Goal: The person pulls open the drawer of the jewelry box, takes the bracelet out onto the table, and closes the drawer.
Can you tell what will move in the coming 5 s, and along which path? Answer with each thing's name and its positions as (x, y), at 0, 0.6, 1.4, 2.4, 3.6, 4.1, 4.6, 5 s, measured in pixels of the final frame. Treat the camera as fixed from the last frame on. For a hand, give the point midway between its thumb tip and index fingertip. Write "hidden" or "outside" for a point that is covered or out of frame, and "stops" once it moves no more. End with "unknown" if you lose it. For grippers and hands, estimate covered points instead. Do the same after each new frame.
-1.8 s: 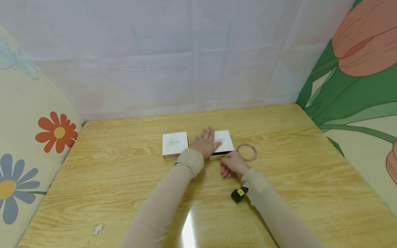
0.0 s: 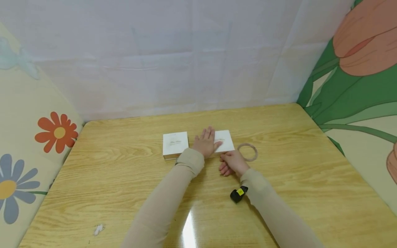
right hand: (222, 160) (222, 160) (209, 152) (183, 141) (179, 143) stops

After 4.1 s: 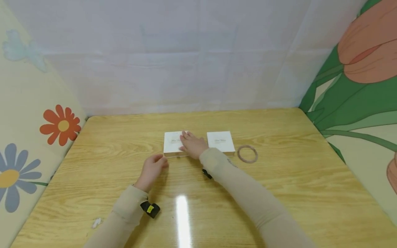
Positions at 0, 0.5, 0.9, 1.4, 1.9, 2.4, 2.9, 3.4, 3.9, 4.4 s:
left hand: (164, 157) (174, 159) (178, 157) (183, 156) (182, 158) (182, 163) stops

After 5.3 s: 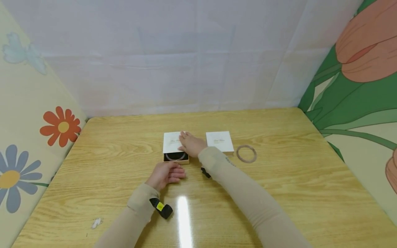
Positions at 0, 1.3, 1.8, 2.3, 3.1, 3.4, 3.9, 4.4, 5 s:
left hand: (180, 167) (180, 172) (180, 173) (180, 174) (179, 176) (174, 167) (181, 161) (186, 164) (186, 163)

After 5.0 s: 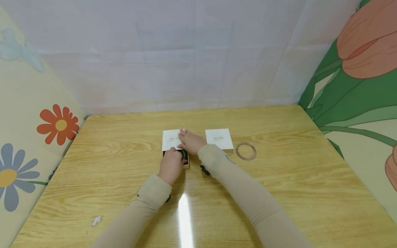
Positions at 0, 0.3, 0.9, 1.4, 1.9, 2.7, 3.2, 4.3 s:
pale purple bangle bracelet: (177, 156) (177, 156) (176, 155) (176, 154) (174, 155) (169, 155) (164, 154) (154, 152)
left hand: (185, 161) (184, 161) (177, 164) (178, 162) (173, 158) (164, 155) (159, 155) (149, 154)

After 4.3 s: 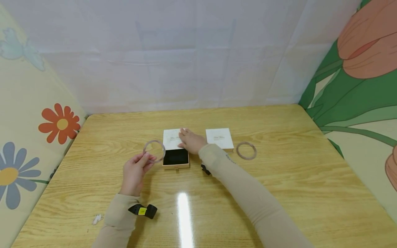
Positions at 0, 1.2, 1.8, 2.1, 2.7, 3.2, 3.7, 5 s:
pale purple bangle bracelet: (154, 151) (150, 153) (150, 156) (150, 156) (149, 157) stops
left hand: (149, 153) (146, 154) (148, 155) (148, 155) (146, 161) (145, 165) (144, 168) (143, 170)

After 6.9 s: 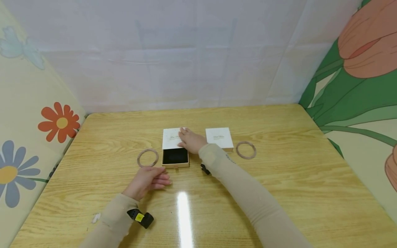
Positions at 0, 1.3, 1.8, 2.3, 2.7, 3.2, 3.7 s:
left hand: (167, 171) (176, 169) stops

